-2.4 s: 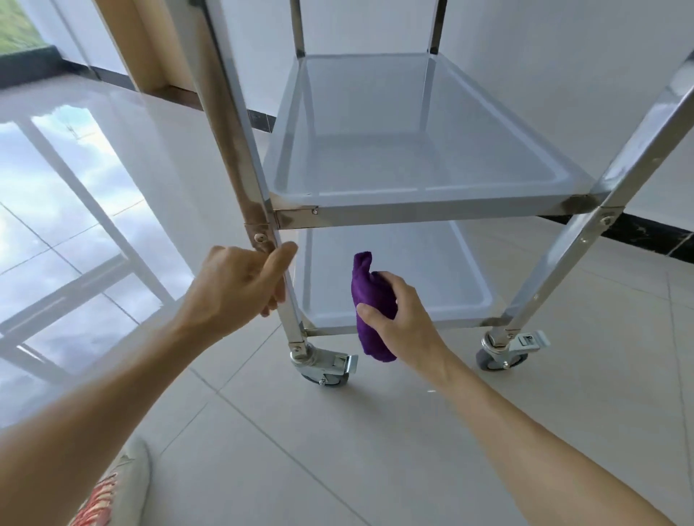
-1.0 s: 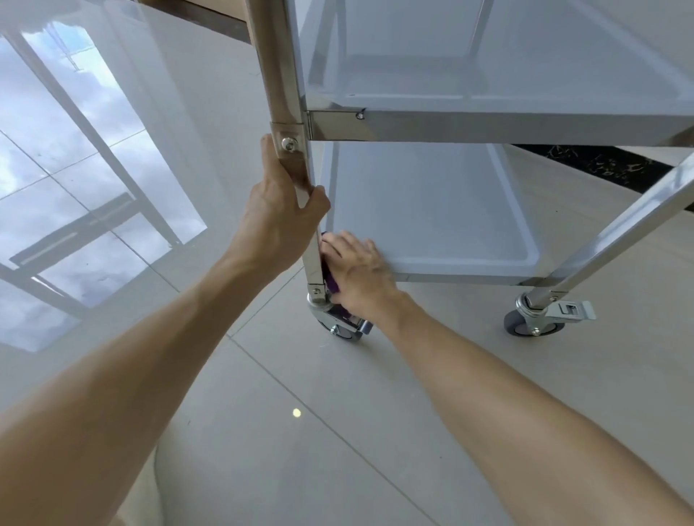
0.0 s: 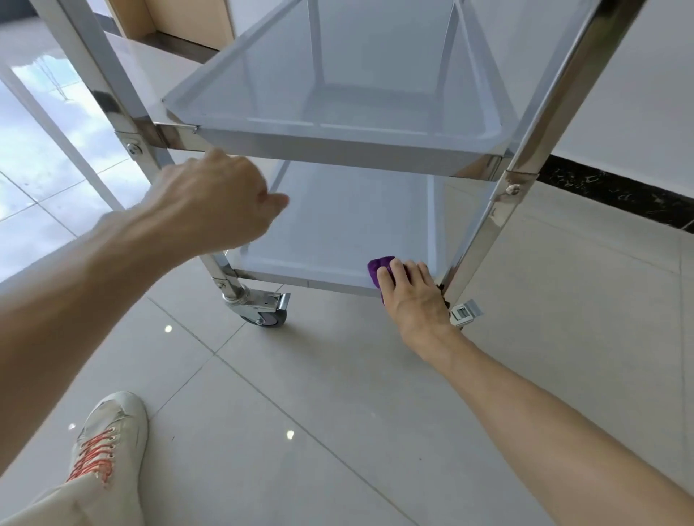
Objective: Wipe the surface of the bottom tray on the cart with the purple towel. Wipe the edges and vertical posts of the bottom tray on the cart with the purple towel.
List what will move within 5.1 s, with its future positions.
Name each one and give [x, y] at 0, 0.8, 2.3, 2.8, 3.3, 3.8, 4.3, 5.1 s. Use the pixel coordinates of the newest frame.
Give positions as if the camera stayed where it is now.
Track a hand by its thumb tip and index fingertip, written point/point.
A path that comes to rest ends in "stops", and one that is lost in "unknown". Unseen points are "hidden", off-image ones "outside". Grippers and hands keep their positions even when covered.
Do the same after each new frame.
purple towel: [382, 271] [541, 285] [358, 100] [373, 123] [444, 141] [499, 154] hidden outside
three-tier steel cart: [363, 70] outside outside outside outside outside hidden hidden
left hand: [280, 190]/[248, 222] outside outside outside outside outside unknown
right hand: [410, 310]/[388, 263] [530, 314]/[523, 250] [336, 77]/[357, 58] [350, 104]/[362, 82] [420, 118]/[444, 85] [460, 132]/[491, 87] unknown

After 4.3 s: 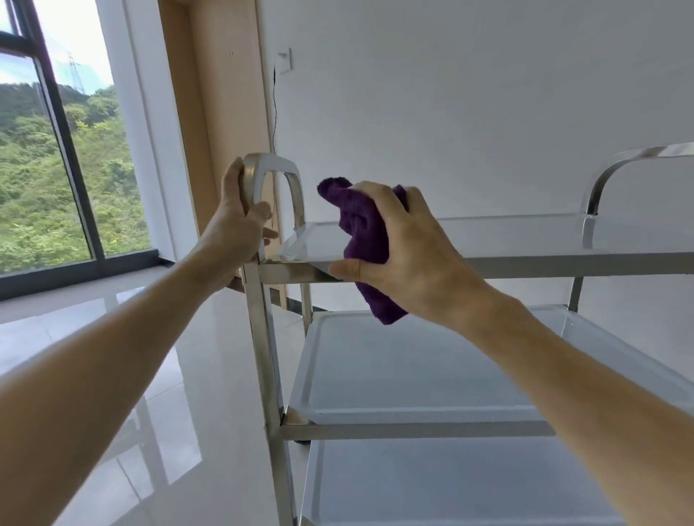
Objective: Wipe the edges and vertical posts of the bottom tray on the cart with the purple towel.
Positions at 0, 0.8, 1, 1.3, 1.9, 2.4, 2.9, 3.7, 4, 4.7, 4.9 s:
purple towel: [367, 244] [375, 278] [397, 277] [337, 278] [464, 270] [477, 269] [428, 269] [522, 274] [524, 274] [492, 274] [585, 273]
left hand: [267, 198]/[244, 153] [258, 198]/[235, 153] [256, 201]/[233, 157] [256, 203]/[231, 155] [319, 222]/[324, 179] [359, 274]/[363, 250] [352, 288]/[364, 250] [432, 293]/[442, 238] [401, 298]/[427, 247] [405, 304]/[421, 254] [405, 303]/[423, 253]
right hand: [328, 272]/[349, 190] [360, 302]/[367, 240] [378, 306]/[386, 242] [332, 304]/[327, 244] [459, 282]/[456, 241] [473, 281]/[467, 238] [431, 280]/[431, 241] [524, 294]/[527, 250] [529, 290]/[523, 240] [503, 292]/[494, 243] [588, 299]/[585, 238]

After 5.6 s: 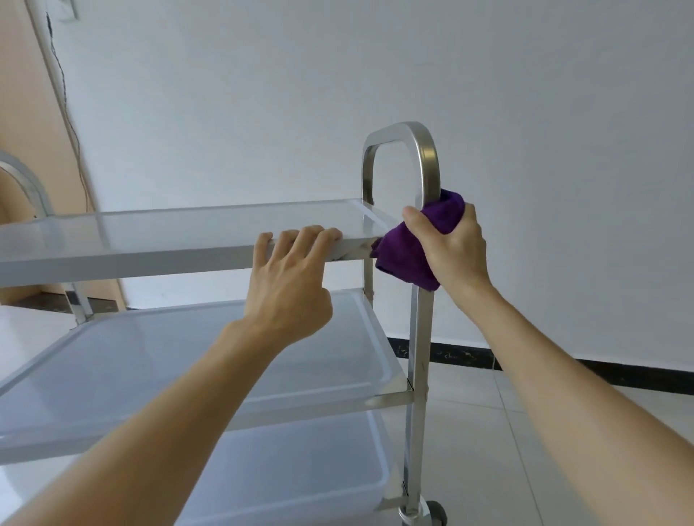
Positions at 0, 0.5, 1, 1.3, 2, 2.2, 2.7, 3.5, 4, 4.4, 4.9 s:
purple towel: [415, 244] [415, 341] [415, 358] [413, 374] [413, 374] [414, 374] [415, 382] [404, 460] [416, 478] [379, 393] [313, 401]
left hand: [310, 288]/[335, 232] [308, 292]/[335, 232] [314, 292]/[331, 236] [331, 319]/[350, 276] [320, 413]/[328, 389] [317, 408]/[326, 386] [321, 400]/[326, 385] [326, 399]/[331, 384] [316, 408]/[331, 387] [304, 415]/[312, 374] [247, 420]/[269, 390]
right hand: [408, 206]/[434, 201] [393, 315]/[421, 297] [396, 350]/[427, 324] [400, 366]/[425, 343] [395, 364]/[419, 342] [393, 364]/[418, 343] [397, 369]/[425, 352] [388, 439]/[414, 422] [394, 467]/[419, 438] [378, 423]/[367, 361] [297, 424]/[302, 369]

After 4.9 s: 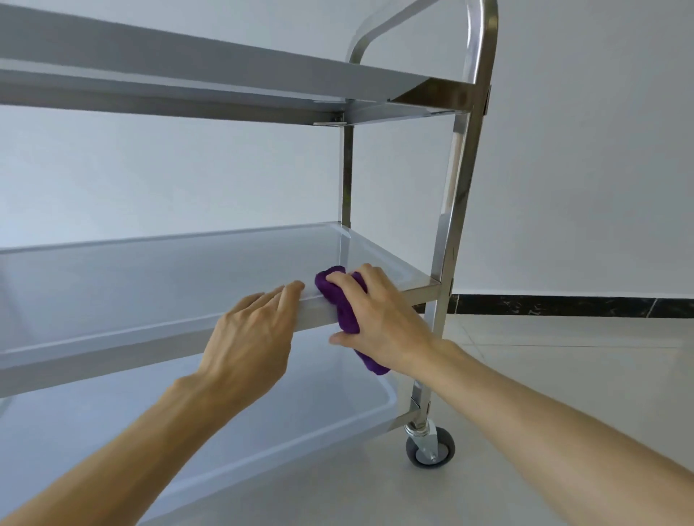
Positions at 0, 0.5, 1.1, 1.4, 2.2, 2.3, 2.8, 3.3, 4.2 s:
purple towel: [347, 312] [360, 322] [331, 314] [237, 334] [128, 346] [138, 342] [234, 328] [115, 333] outside
left hand: [265, 343]/[291, 303] [373, 313]/[363, 276] [310, 323]/[320, 280] [228, 348]/[223, 288] [94, 382]/[134, 304] [108, 377]/[143, 306] [227, 341]/[241, 288] [104, 357]/[127, 291] outside
right hand: [329, 343]/[330, 276] [363, 359]/[358, 247] [399, 305]/[374, 281] [365, 313]/[359, 289] [345, 316]/[318, 287] [350, 318]/[322, 284] [295, 331]/[283, 277] [325, 319]/[285, 283] [175, 325]/[150, 299]

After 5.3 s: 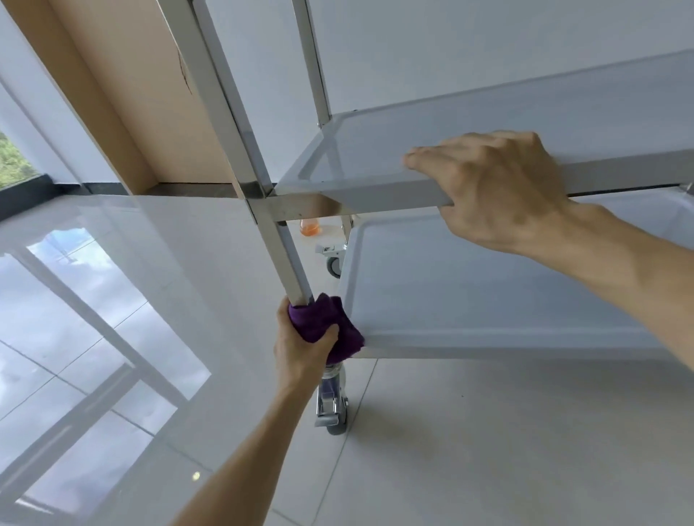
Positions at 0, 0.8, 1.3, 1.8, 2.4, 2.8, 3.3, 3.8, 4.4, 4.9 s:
purple towel: [327, 328] [322, 344] [360, 346] [413, 335] [390, 338] [465, 345] [430, 342] [596, 348] [577, 336] outside
left hand: [335, 324]/[300, 297] [328, 339]/[295, 307] [367, 359]/[359, 302] [406, 363]/[416, 314] [401, 364]/[385, 317] [476, 380]/[459, 285] [387, 305]/[391, 278] [395, 321]/[406, 310] [466, 316]/[462, 306] [466, 316]/[462, 303]
right hand: [456, 188]/[416, 159] [439, 193]/[415, 160] [457, 317]/[442, 293] [505, 376]/[477, 307] [506, 361]/[477, 306] [522, 333]/[489, 302] [420, 375]/[415, 301] [608, 386]/[584, 314] [584, 367]/[559, 304] outside/[682, 304]

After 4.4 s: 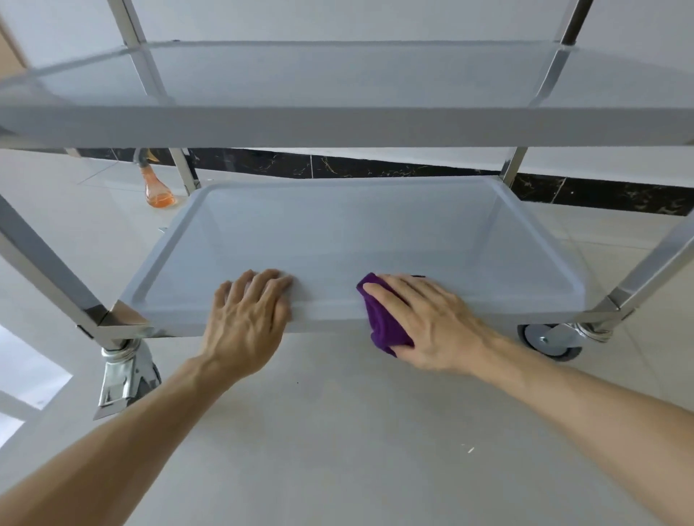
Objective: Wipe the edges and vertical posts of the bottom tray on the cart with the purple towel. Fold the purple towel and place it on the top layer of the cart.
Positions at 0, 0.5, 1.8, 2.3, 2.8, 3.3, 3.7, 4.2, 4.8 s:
purple towel: [385, 314] [488, 315] [471, 311] [514, 329] [411, 302] hidden outside outside outside
three-tier steel cart: [358, 85] [358, 85] [358, 85] [358, 85] [358, 85] [358, 85] [358, 85] [367, 111] [406, 83]
left hand: [279, 300]/[285, 288] [279, 299]/[285, 284] [403, 301]/[408, 287] [402, 326]/[409, 295] [390, 304]/[375, 306] unknown
right hand: [389, 345]/[373, 283] [490, 343]/[472, 279] [492, 339]/[466, 282] [511, 328]/[523, 294] [406, 308]/[427, 246] unknown

